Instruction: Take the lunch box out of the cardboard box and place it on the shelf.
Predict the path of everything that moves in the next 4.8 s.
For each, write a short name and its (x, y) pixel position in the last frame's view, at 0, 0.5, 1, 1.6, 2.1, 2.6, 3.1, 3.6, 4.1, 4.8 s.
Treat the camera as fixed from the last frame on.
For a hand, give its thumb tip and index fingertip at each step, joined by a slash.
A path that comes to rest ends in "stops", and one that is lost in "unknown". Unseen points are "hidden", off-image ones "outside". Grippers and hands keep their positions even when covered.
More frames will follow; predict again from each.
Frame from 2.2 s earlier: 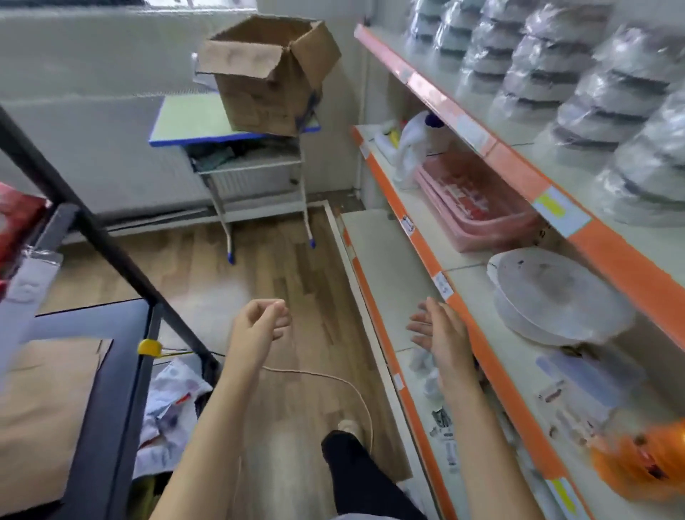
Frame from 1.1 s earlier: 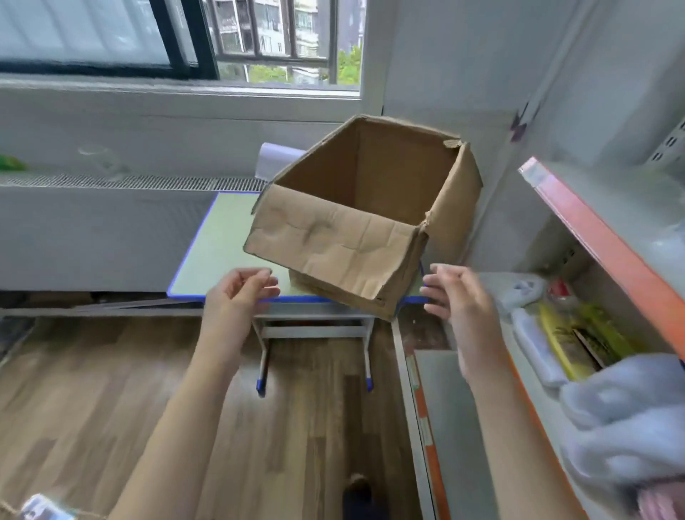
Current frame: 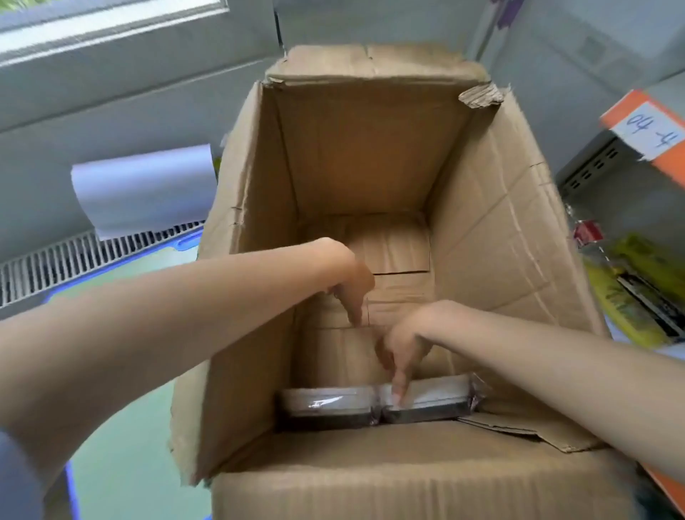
wrapped clear lunch box: (330, 405) (325, 367) (324, 378) (370, 321) outside outside hidden hidden hidden hidden
wrapped clear lunch box: (430, 397) (412, 354) (413, 391) (469, 303) hidden hidden hidden hidden hidden hidden
left hand: (363, 325)/(344, 304) (349, 350)/(334, 332) (336, 369)/(336, 344) (394, 334)/(390, 298) outside unknown
right hand: (388, 398)/(391, 365) (387, 330)/(401, 311) (407, 390)/(408, 357) (444, 285)/(475, 258) unknown

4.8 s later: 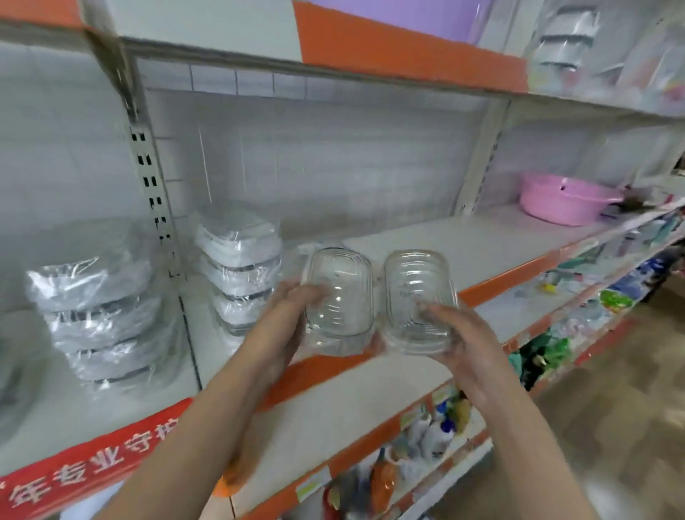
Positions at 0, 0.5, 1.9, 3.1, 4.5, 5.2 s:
wrapped clear lunch box: (338, 298) (344, 244) (345, 260) (338, 260) (337, 254) (333, 253)
wrapped clear lunch box: (417, 300) (396, 227) (335, 222) (335, 224) (334, 218) (330, 218)
left hand: (327, 294)/(323, 287) (341, 218)/(328, 231) (320, 224)/(315, 223) (334, 298)/(310, 266) (337, 252)/(324, 237) (252, 329)/(228, 301)
right hand: (428, 309)/(422, 295) (402, 215)/(397, 221) (355, 205)/(351, 215) (352, 289)/(345, 270) (350, 242)/(352, 227) (267, 333)/(266, 306)

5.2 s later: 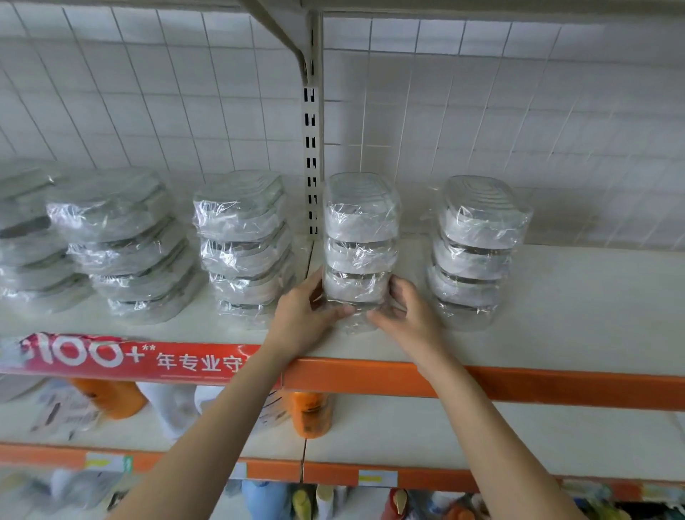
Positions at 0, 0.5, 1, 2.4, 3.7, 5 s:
wrapped clear lunch box: (473, 257) (473, 257) (473, 257) (470, 255) (411, 261) (411, 261)
wrapped clear lunch box: (482, 212) (482, 212) (482, 212) (477, 208) (415, 215) (415, 215)
short stack of two lunch boxes: (466, 299) (466, 299) (466, 299) (457, 298) (405, 304) (405, 304)
stack of green-lidded lunch boxes: (360, 249) (355, 252) (353, 253) (357, 253) (330, 254) (330, 254)
stack of green-lidded lunch boxes: (247, 249) (247, 249) (247, 249) (247, 249) (247, 249) (230, 250)
left hand: (351, 309)/(340, 273) (368, 302)/(344, 238) (354, 268)/(344, 231) (367, 307)/(326, 275) (243, 315)/(193, 280) (213, 260)/(199, 224)
right hand: (366, 319)/(373, 291) (352, 283)/(375, 245) (362, 277)/(384, 244) (432, 282)/(489, 275) (276, 328)/(286, 294) (218, 271)/(279, 231)

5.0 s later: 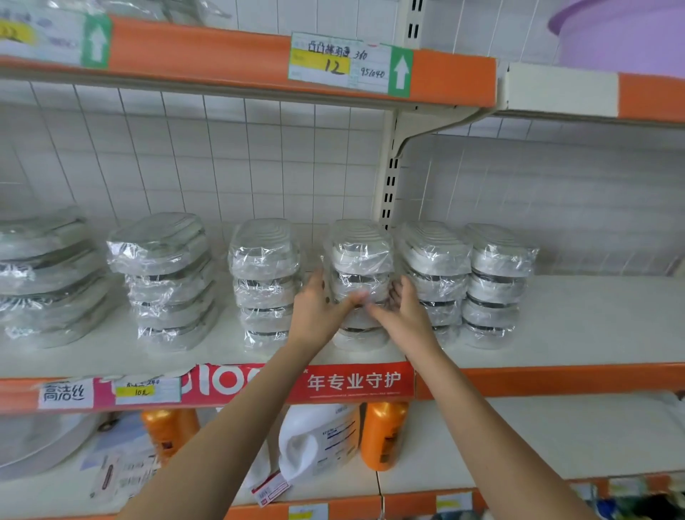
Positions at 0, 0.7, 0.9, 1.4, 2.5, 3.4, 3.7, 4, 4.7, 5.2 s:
wrapped clear lunch box: (497, 287) (497, 287) (494, 287) (483, 287) (436, 285) stops
wrapped clear lunch box: (501, 252) (501, 252) (499, 251) (487, 250) (440, 248) stops
short stack of two lunch boxes: (489, 324) (489, 324) (485, 323) (476, 322) (427, 322) stops
stack of green-lidded lunch boxes: (361, 284) (361, 280) (360, 281) (361, 285) (317, 279) stops
stack of green-lidded lunch boxes: (265, 285) (265, 285) (265, 285) (265, 285) (251, 285) (248, 282) (250, 283) (242, 285) (244, 279) (244, 279)
left hand: (364, 290)/(333, 264) (382, 316)/(340, 287) (380, 325)/(325, 294) (371, 319)/(324, 295) (270, 334)/(227, 308) (241, 307)/(219, 274) (224, 284)/(225, 276) (219, 263)/(203, 249) (149, 330)/(116, 303) (150, 331)/(153, 310)
right hand: (360, 300)/(394, 267) (490, 326)/(510, 320) (482, 325)/(510, 309) (465, 314)/(495, 296) (398, 323)/(422, 306) (255, 310)/(276, 299) (249, 289)/(269, 277) (249, 270)/(274, 241) (175, 329)/(185, 316) (157, 327)/(184, 319)

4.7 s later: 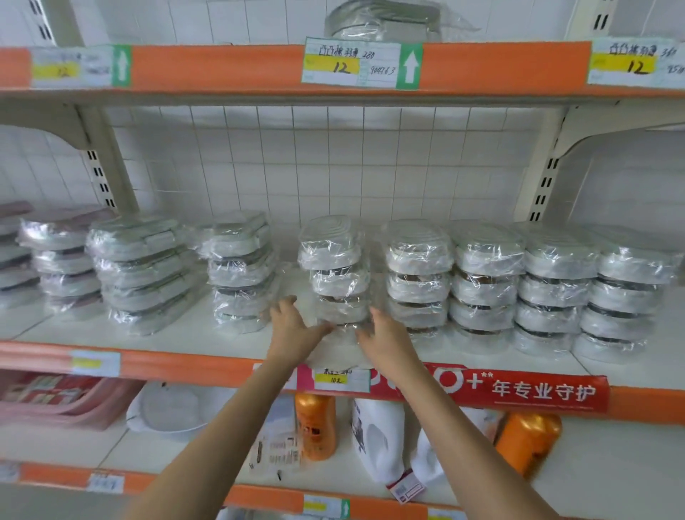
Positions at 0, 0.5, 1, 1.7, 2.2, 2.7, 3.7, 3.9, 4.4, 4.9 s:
stack of green-lidded lunch boxes: (338, 279) (334, 280) (332, 280) (333, 280) (340, 282) (352, 278) stops
left hand: (331, 324)/(296, 299) (330, 326)/(327, 307) (333, 300)/(321, 278) (330, 269)/(322, 243) (335, 302)/(324, 268) (357, 315)/(343, 283) (229, 308)/(228, 291) (221, 288)/(209, 261) (201, 247)/(208, 235) (173, 238)/(211, 247)
right hand: (357, 325)/(358, 313) (338, 322)/(354, 316) (335, 303)/(352, 282) (328, 273)/(363, 242) (336, 297)/(359, 285) (368, 331)/(373, 323) (234, 309)/(253, 285) (227, 287)/(270, 256) (214, 248)/(247, 225) (234, 258)/(264, 241)

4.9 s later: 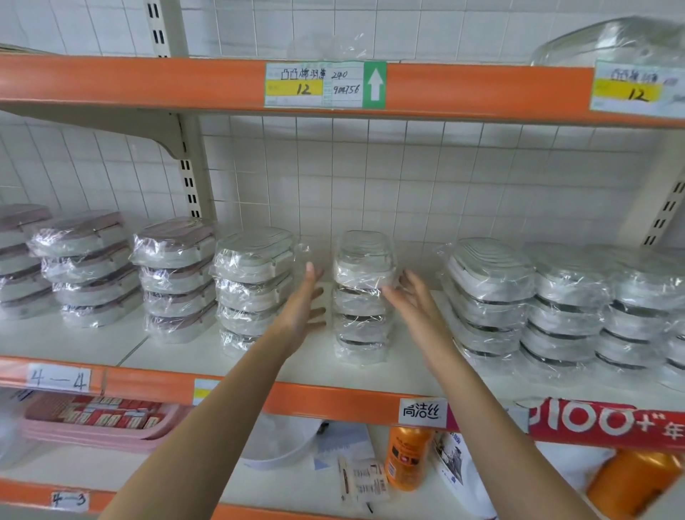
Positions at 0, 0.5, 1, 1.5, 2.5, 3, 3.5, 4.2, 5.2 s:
stack of green-lidded lunch boxes: (363, 297) (413, 301) stops
stack of green-lidded lunch boxes: (255, 289) (255, 289) (255, 289) (279, 292) (271, 294) (283, 295) (347, 297) stops
stack of pink-lidded lunch boxes: (177, 281) (177, 281) (177, 281) (177, 281) (177, 281) (177, 281) (177, 281) (177, 281) (197, 280)
left hand: (315, 262)/(327, 268) (395, 272)/(395, 279) (270, 322)/(271, 338) (262, 348)/(267, 323) (259, 274)/(255, 249) (250, 258)/(269, 262) (325, 261)/(329, 256) (221, 330)/(220, 327) (178, 333)/(174, 318)
right hand: (383, 285)/(399, 265) (437, 357)/(429, 348) (344, 340)/(341, 330) (272, 339)/(297, 310) (262, 275)/(294, 240) (293, 305)/(311, 290) (399, 341)/(400, 339) (278, 342)/(276, 338) (197, 333)/(213, 315)

